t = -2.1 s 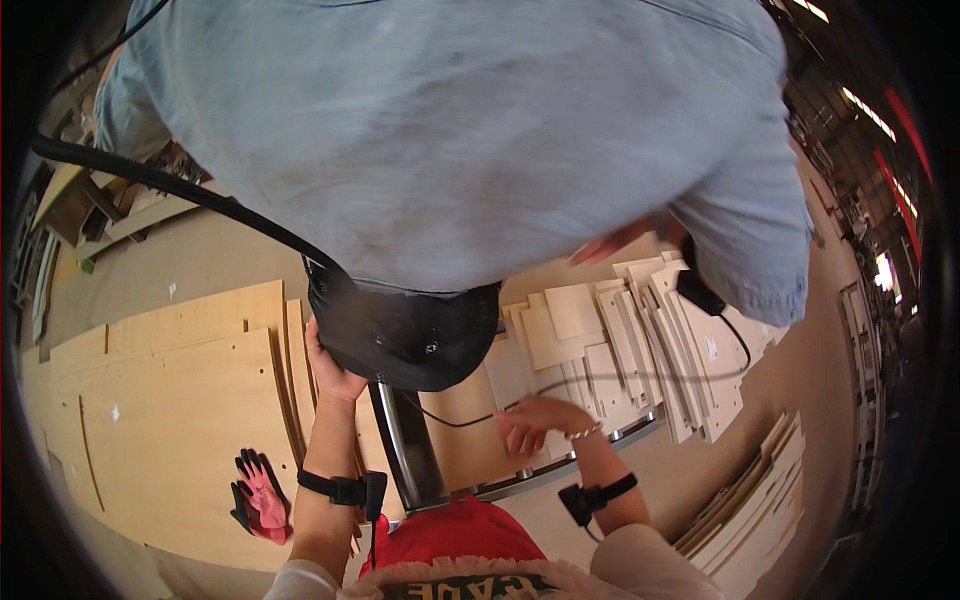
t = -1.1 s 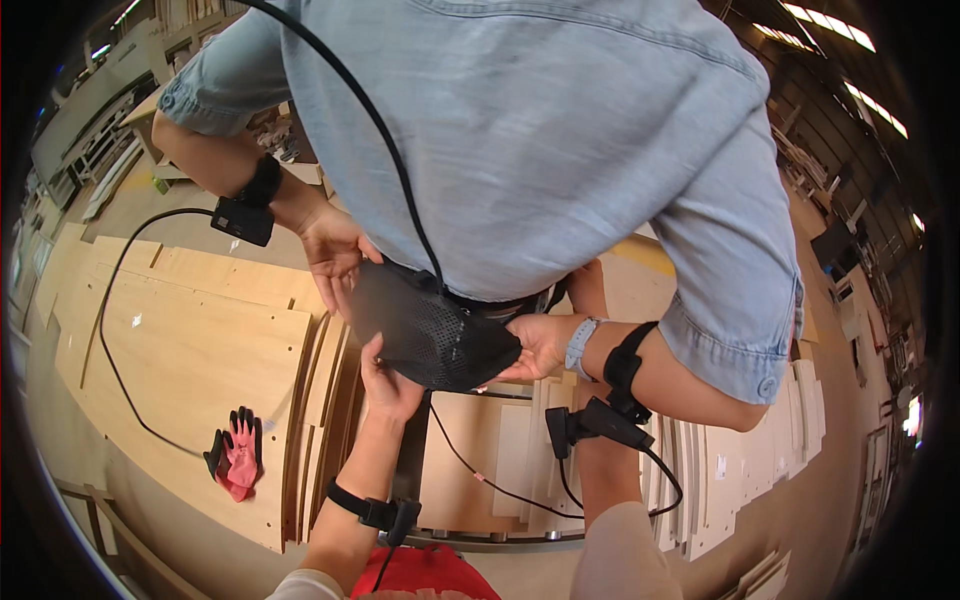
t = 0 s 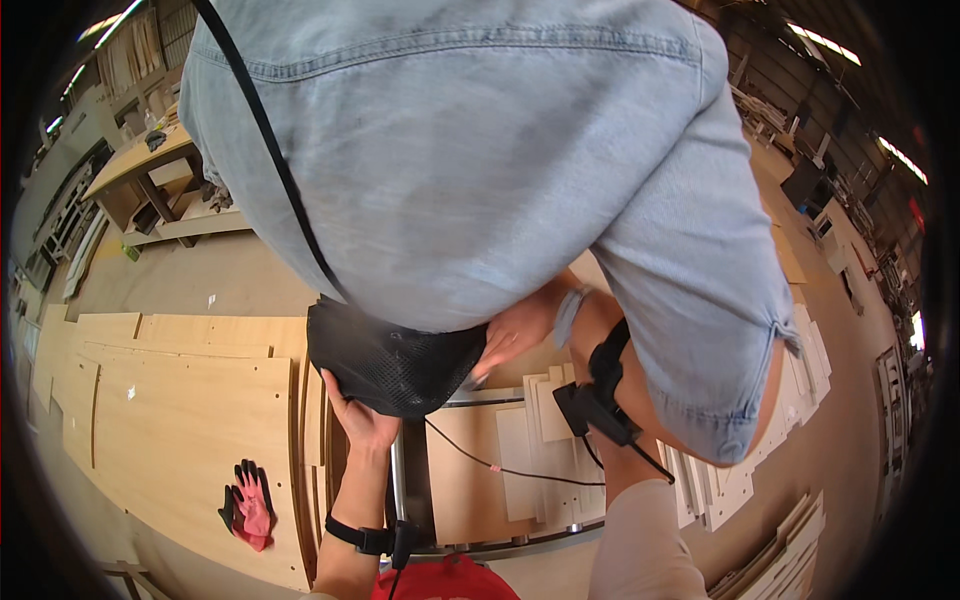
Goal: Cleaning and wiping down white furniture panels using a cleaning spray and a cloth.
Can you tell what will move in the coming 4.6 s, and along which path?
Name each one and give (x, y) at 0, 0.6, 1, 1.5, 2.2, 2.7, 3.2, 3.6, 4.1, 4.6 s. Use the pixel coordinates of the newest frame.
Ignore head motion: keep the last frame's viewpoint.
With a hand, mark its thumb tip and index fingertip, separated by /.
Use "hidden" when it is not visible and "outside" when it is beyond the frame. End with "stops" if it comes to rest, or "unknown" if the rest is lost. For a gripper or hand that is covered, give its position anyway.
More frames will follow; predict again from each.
black mesh waist bag: (393, 360) (394, 352) (397, 345) (407, 345) (334, 438) (301, 434) (332, 460) (307, 424) (296, 378) (352, 332)
black cable with pink clip: (495, 468) (495, 468) (495, 468) (495, 468) (495, 468) outside outside outside (565, 323) (621, 319)
left hand: (327, 370)/(359, 340) (323, 358)/(356, 330) (330, 353)/(362, 323) (349, 345)/(383, 321) (276, 423)/(305, 398) (259, 403)/(292, 383) (288, 416)/(317, 399) (263, 390)/(295, 380) (267, 356)/(299, 343) (293, 323)/(327, 307)
right hand: (488, 309)/(483, 318) (510, 268)/(509, 265) (504, 275)/(514, 263) (568, 314)/(566, 306) (531, 429)/(522, 412) (471, 380)/(463, 372) (403, 358)/(397, 359) (456, 387)/(456, 381) (602, 308)/(603, 310) (647, 312)/(644, 311)

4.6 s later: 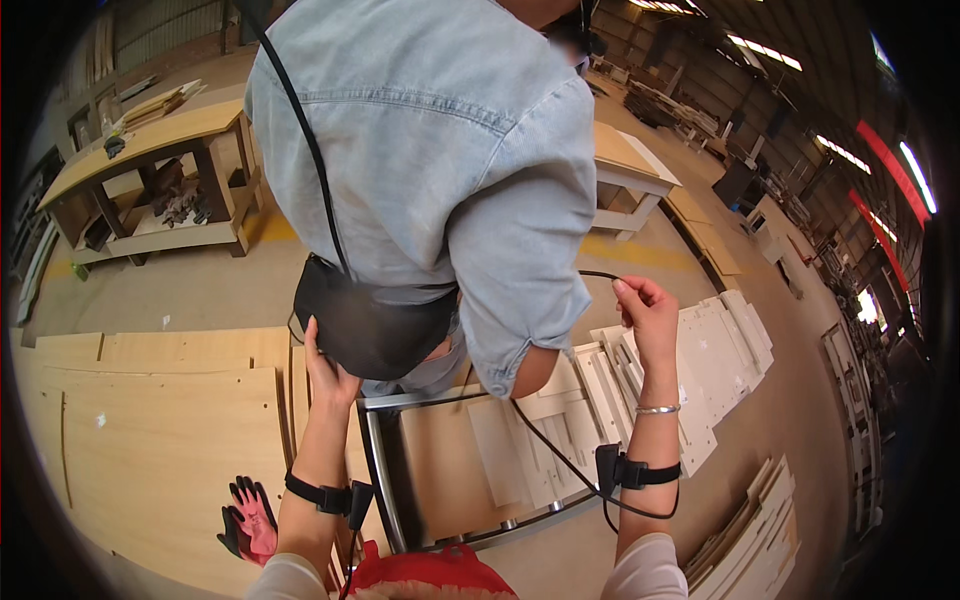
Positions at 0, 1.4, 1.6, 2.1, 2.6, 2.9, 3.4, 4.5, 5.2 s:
black mesh waist bag: (372, 322) (419, 330) stops
black cable with pink clip: (615, 277) (497, 452) (448, 557) (432, 485) (676, 574) (866, 114) outside (595, 27) (615, 20)
left hand: (309, 320)/(340, 304) (416, 372)/(432, 366) (368, 317)/(386, 296) (380, 230)/(404, 210) (431, 234)/(452, 190) (563, 315)/(619, 242) outside outside outside
right hand: (618, 283)/(615, 285) (487, 452)/(493, 419) (462, 505)/(476, 468) (448, 478)/(439, 455) (841, 453)/(783, 444) (847, 110)/(822, 78) (728, 45)/(676, 74) (575, 32)/(571, 26) (594, 19)/(595, 22)

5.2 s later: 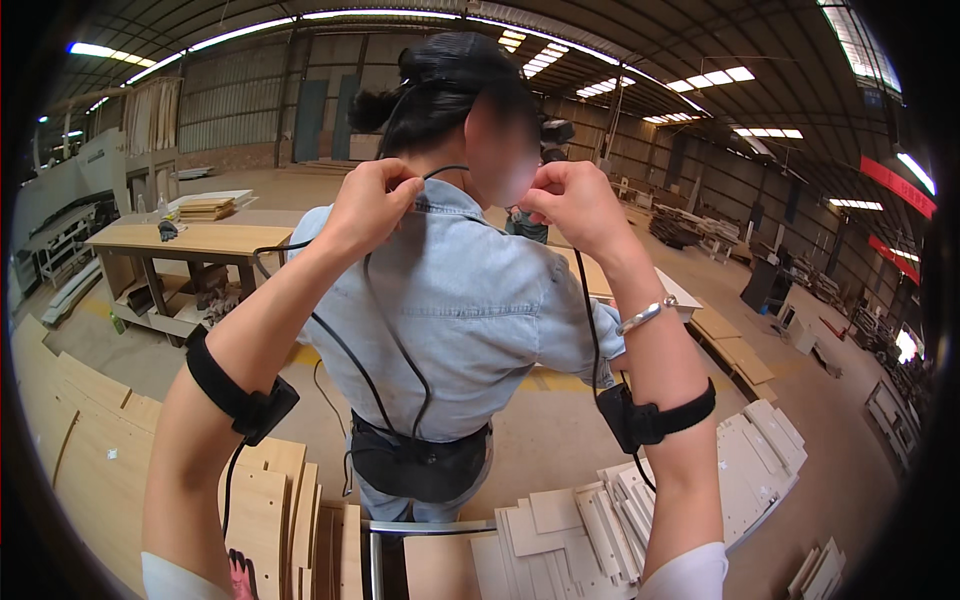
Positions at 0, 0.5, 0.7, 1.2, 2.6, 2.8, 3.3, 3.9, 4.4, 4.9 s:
black cable with pink clip: (518, 204) (537, 223) (524, 236) (461, 224) (487, 229) (491, 225) (494, 229) (517, 432) stops
left hand: (421, 183)/(419, 194) (454, 219)/(457, 204) (443, 220)/(440, 212) (456, 223)/(457, 211) (466, 230)/(474, 217) (484, 211)/(487, 203) (484, 205)/(487, 197) (393, 223)/(413, 175) (232, 268)/(252, 266) (279, 365)/(280, 347)
right hand: (519, 197)/(526, 196) (541, 222)/(546, 212) (512, 222)/(526, 217) (481, 223)/(491, 219) (494, 242)/(501, 219) (511, 219)/(515, 220) (509, 213)/(512, 213) (581, 221)/(584, 191) (671, 255)/(674, 186) (432, 403)/(429, 374)

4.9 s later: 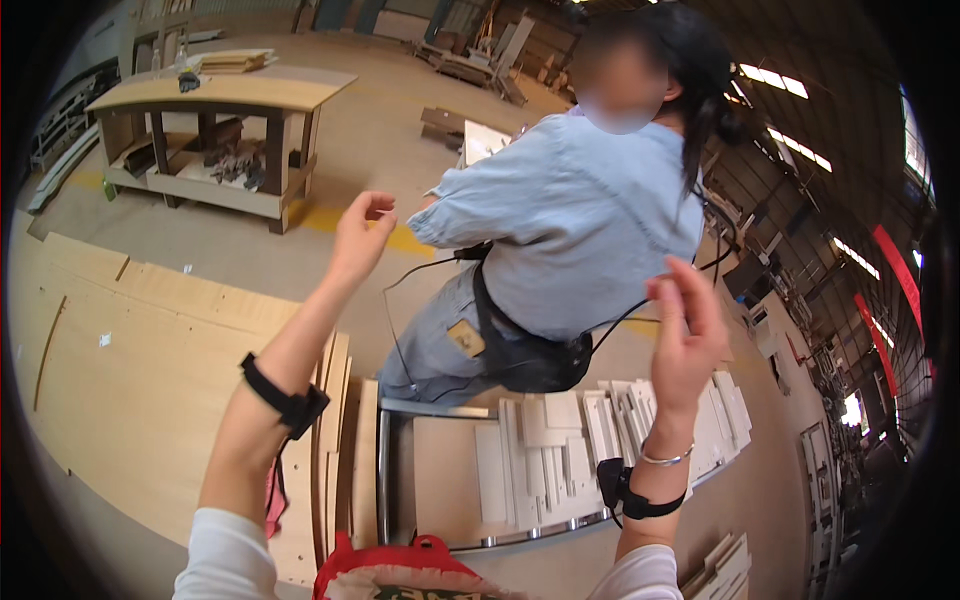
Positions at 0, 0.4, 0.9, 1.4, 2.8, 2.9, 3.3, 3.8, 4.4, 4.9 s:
black cable with blue clip: (390, 315) (402, 379) (324, 378) (355, 367) (693, 127) (691, 146) (686, 154) (690, 163) (684, 167) (668, 163)
left hand: (400, 223)/(397, 204) (412, 343)/(406, 340) (307, 260)/(321, 263) (293, 94)/(314, 94) (629, 120)/(633, 111) (631, 134)/(632, 126) (655, 158)/(654, 150) (659, 149)/(660, 147) (669, 154)/(675, 147) (646, 157)/(661, 152)
right hand: (670, 284)/(671, 263) (449, 404)/(447, 382) (427, 488)/(416, 450) (378, 486)/(364, 475) (700, 103)/(695, 107) (691, 119)/(685, 123) (685, 163)/(688, 158) (699, 171)/(709, 171) (688, 180)/(699, 189) (673, 177)/(683, 186)

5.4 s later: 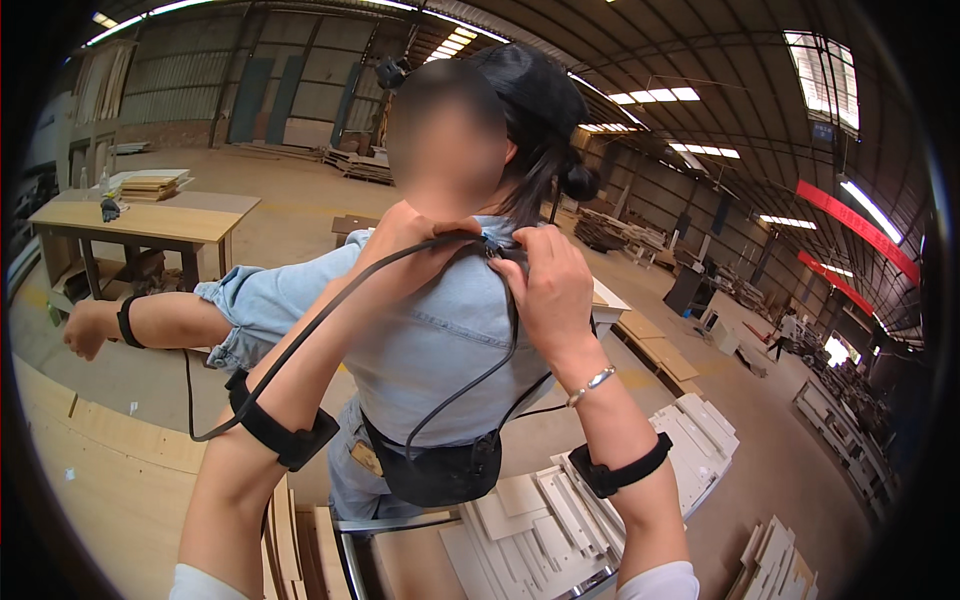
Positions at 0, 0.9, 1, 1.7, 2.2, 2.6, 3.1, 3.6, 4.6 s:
black cable with blue clip: (490, 244) (498, 222) (498, 222) (498, 222) (498, 222) (498, 222) hidden hidden hidden
left hand: (465, 243)/(475, 229) outside/(404, 594) outside outside outside outside unknown
right hand: (498, 263)/(521, 243) (523, 547)/(520, 543) (483, 579)/(480, 570) outside outside outside outside unknown

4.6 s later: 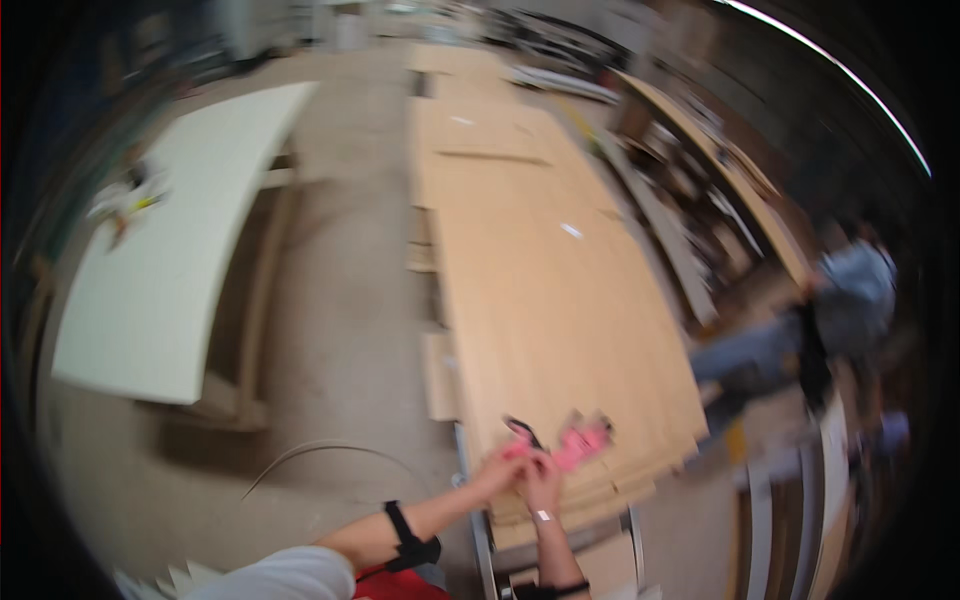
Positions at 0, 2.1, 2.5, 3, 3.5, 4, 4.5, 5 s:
pink and black work glove: (522, 444) (513, 479) (507, 452) (497, 436) (531, 445) (562, 426) (532, 483) hidden
left hand: (525, 455)/(532, 449) (521, 503)/(522, 505) (531, 447)/(539, 461) (533, 450)/(525, 452) (570, 455)/(573, 452) (624, 417)/(649, 417) (641, 590)/outside outside
right hand: (525, 457)/(524, 451) (542, 514)/(538, 514) (502, 509)/(504, 515) (506, 513)/(508, 521) (503, 511)/(506, 518) (517, 529)/(516, 523) (538, 578)/(519, 570) (472, 558)/(457, 531)

